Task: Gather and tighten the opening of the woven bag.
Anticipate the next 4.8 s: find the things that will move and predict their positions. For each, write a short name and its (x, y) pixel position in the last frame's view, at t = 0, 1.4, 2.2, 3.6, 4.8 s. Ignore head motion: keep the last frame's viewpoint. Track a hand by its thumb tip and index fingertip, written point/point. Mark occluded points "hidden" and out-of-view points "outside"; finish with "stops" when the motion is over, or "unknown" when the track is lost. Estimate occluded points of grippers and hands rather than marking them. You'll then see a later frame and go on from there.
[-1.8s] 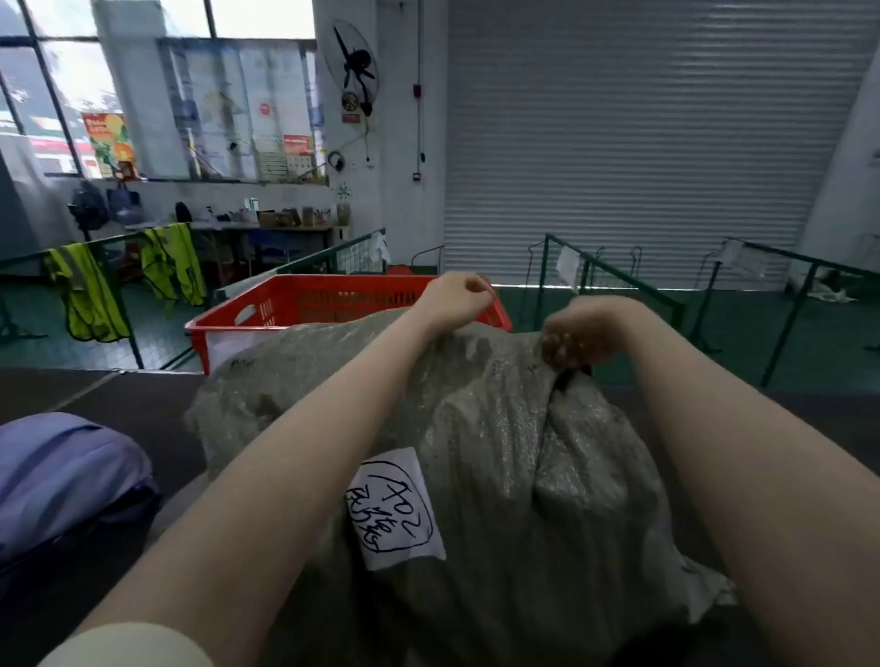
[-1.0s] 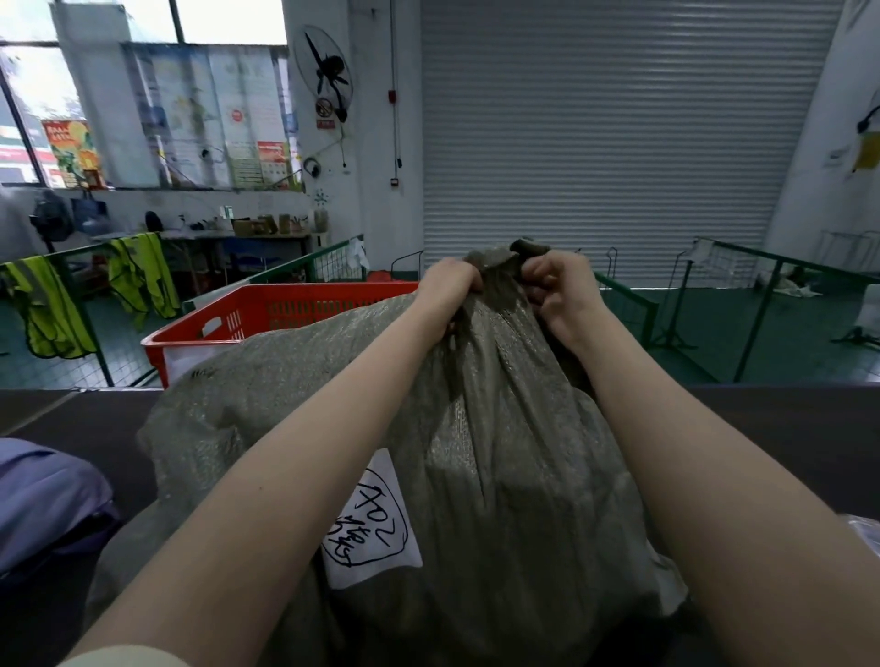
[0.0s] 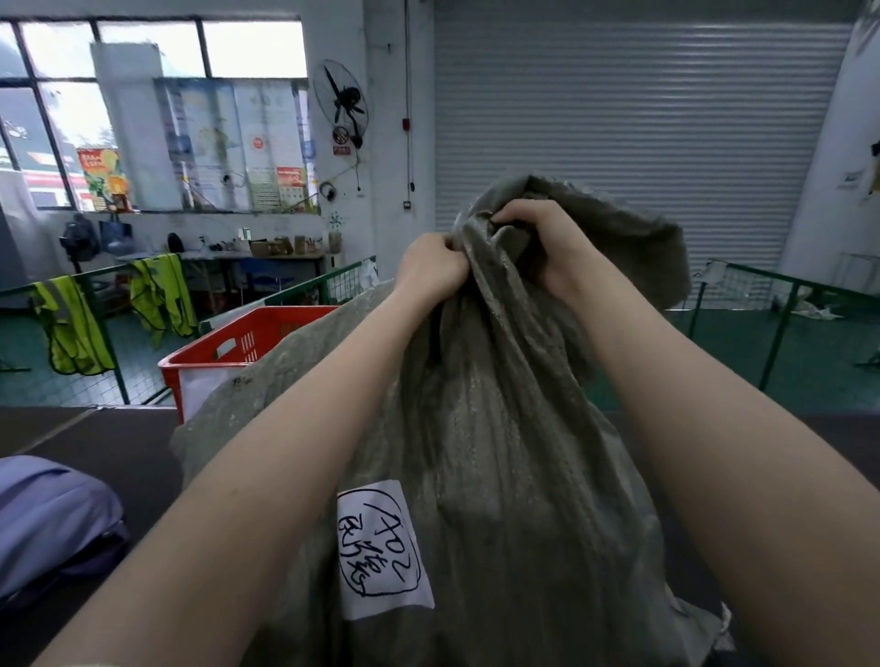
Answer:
gray-green woven bag: (467, 454) (460, 455) (439, 452) stops
left hand: (462, 246)/(474, 256) (433, 244)/(430, 253) (433, 281)/(412, 309) (394, 249)/(388, 247) (420, 364)/(434, 340)
right hand: (486, 222)/(483, 222) (451, 314)/(440, 330) (441, 330)/(427, 324) (402, 319)/(390, 321) (375, 314)/(368, 324)

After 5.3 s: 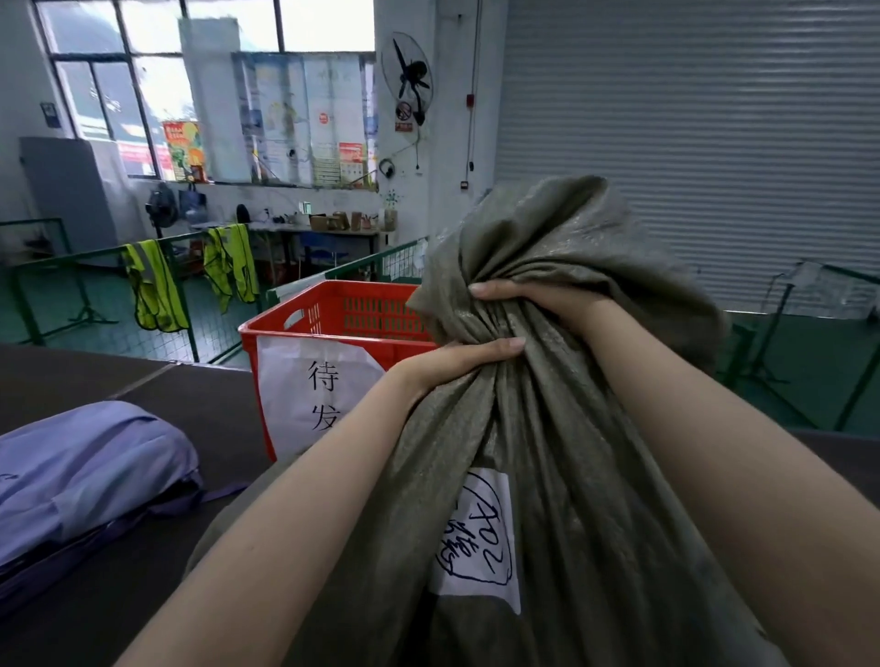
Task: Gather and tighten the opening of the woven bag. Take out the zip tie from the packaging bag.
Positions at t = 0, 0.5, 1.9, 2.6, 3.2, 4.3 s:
gray-green woven bag: (516, 447) (522, 456) (529, 542) (542, 546) (525, 554) outside
left hand: (522, 347)/(532, 340) (497, 325)/(502, 331) (631, 636)/(626, 653) outside/(590, 649) (607, 662)/(593, 628) outside
right hand: (472, 295)/(462, 302) (509, 353)/(516, 381) (721, 601)/(703, 564) (716, 589)/(713, 605) (751, 614)/(757, 637) outside

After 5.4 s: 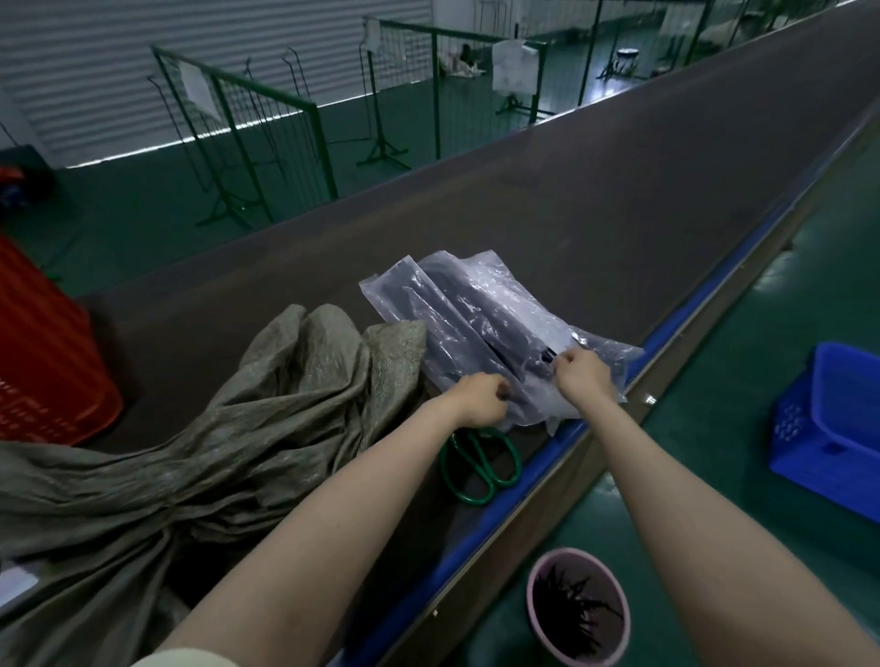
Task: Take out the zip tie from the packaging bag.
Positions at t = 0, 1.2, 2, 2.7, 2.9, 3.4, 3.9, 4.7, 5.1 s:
black zip tie: hidden hidden (557, 347) (433, 322) (392, 340) (311, 348) (340, 340) (486, 350) (356, 421)
left hand: (499, 406)/(506, 390) (490, 350)/(487, 330) (515, 384)/(511, 354) (419, 305)/(439, 317) (367, 317)/(384, 328) (249, 318)/(272, 330) (321, 317)/(336, 332) (440, 373)/(460, 362) (365, 419)/(365, 392)
right hand: (563, 356)/(552, 367) (509, 351)/(493, 353) (586, 339)/(578, 345) (439, 341)/(458, 314) (396, 352)/(389, 340) (354, 364)/(352, 367) (455, 366)/(455, 360) (471, 375)/(466, 382) (348, 475)/(357, 473)

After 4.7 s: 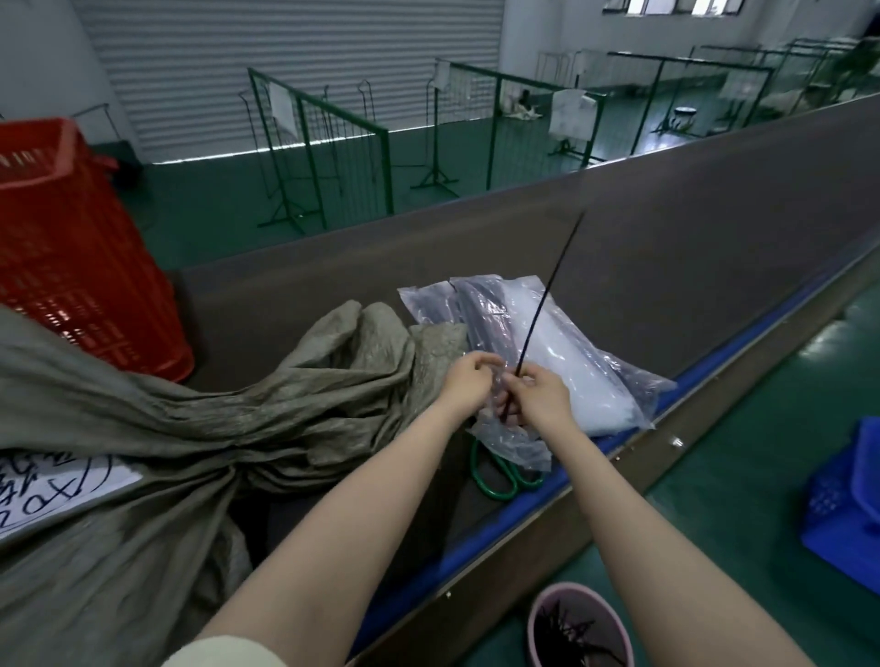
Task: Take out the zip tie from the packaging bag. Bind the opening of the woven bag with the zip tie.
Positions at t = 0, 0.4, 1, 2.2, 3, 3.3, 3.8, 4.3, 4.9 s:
gray-green woven bag: (144, 454) (144, 454) outside outside outside stops
black zip tie: (524, 355) (399, 401) (330, 448) (290, 489) (131, 347) (160, 326) (240, 379) (239, 386) (248, 391)
left hand: (477, 372)/(496, 366) (406, 400)/(409, 378) (291, 446)/(285, 376) (259, 406)/(260, 393) (149, 342)/(177, 356) (179, 327)/(205, 321) (244, 367)/(225, 390) (244, 367)/(225, 394) (252, 379)/(228, 404)
right hand: (506, 376)/(502, 381) (384, 448)/(394, 447) (316, 410)/(304, 425) (233, 429)/(222, 445) (270, 456)/(253, 469) (251, 429)/(232, 431) (238, 385)/(225, 388) (235, 393)/(218, 393) (241, 397)/(233, 405)

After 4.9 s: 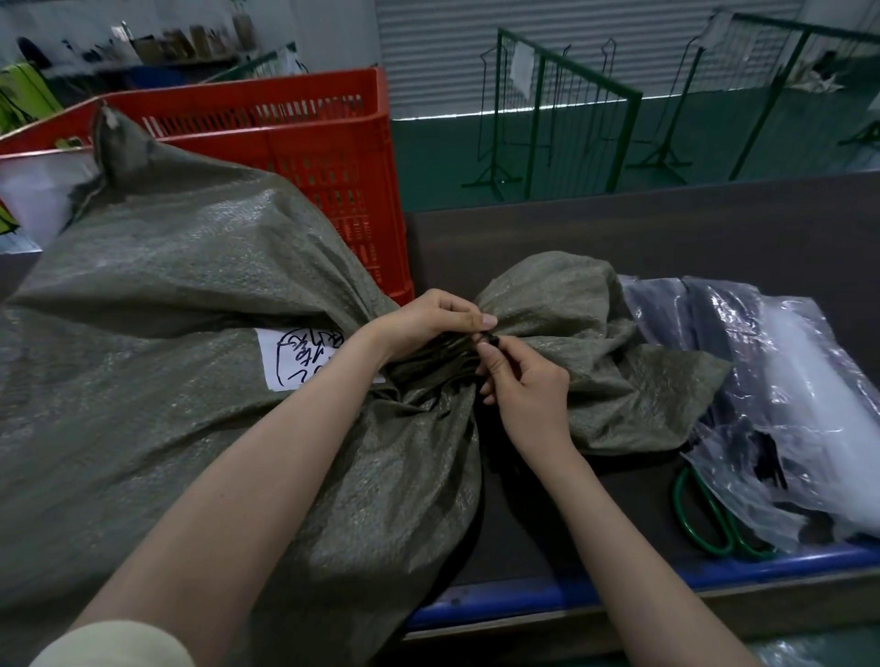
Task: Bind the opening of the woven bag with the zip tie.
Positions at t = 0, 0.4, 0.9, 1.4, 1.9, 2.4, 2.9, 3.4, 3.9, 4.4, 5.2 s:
black zip tie: (490, 338) (490, 339) (491, 337) (484, 339) (476, 346) (477, 351) (484, 351) (474, 354) (459, 367) (461, 380) (454, 380)
left hand: (491, 327)/(475, 345) (489, 337)/(481, 356) (485, 328)/(474, 349) (487, 326)/(475, 354) (492, 329)/(481, 357) (504, 344)/(483, 366) (508, 337)/(494, 356) (474, 369)/(485, 359) (454, 368)/(474, 351) (443, 355)/(457, 346) (446, 367)/(455, 357)
right hand: (483, 342)/(472, 347) (478, 341)/(476, 371) (489, 342)/(480, 370) (489, 342)/(467, 367) (477, 350)/(472, 379) (480, 351)/(466, 379) (491, 346)/(471, 366) (480, 333)/(473, 372) (459, 357)/(459, 381) (456, 381)/(476, 415) (454, 377)/(471, 399)

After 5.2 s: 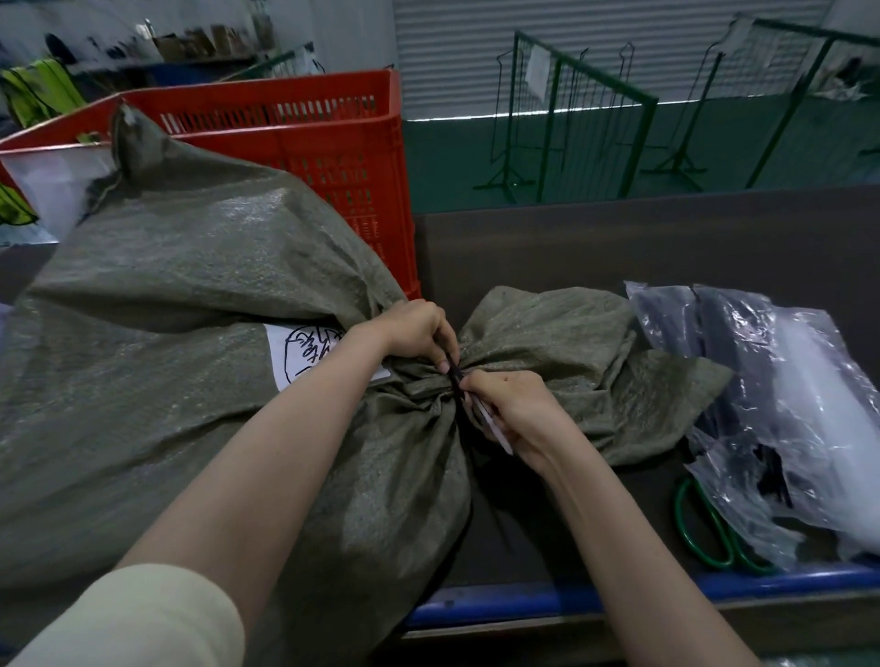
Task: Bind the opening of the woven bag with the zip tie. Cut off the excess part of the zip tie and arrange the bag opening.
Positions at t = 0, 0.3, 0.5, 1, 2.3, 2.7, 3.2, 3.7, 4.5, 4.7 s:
gray-green woven bag: (261, 360) (263, 357) (263, 358) (274, 362) (329, 367) (298, 359) (256, 355) stops
black zip tie: (455, 382) (455, 384) (457, 381) (566, 414) (470, 380) (470, 380) (442, 302) (450, 328) (455, 336) (456, 370)
green-handled scissors: (707, 523) (707, 523) (707, 523) (707, 523) (641, 488) (632, 437) (541, 373) (511, 346) (510, 352) (508, 356)
left hand: (449, 369)/(459, 360) (449, 367)/(455, 361) (447, 372)/(451, 365) (513, 398)/(538, 404) (544, 375)/(564, 340) (548, 294)/(549, 265) (468, 323)/(435, 327) (461, 313)/(452, 322) (466, 314)/(458, 322) (469, 303)/(461, 313)
right hand: (456, 380)/(472, 403) (465, 389)/(484, 415) (468, 389)/(481, 414) (567, 411)/(553, 429) (633, 491)/(653, 478) (601, 432)/(630, 423) (529, 394)/(559, 369) (494, 373)/(513, 340) (485, 372)/(519, 352) (500, 360)/(526, 353)

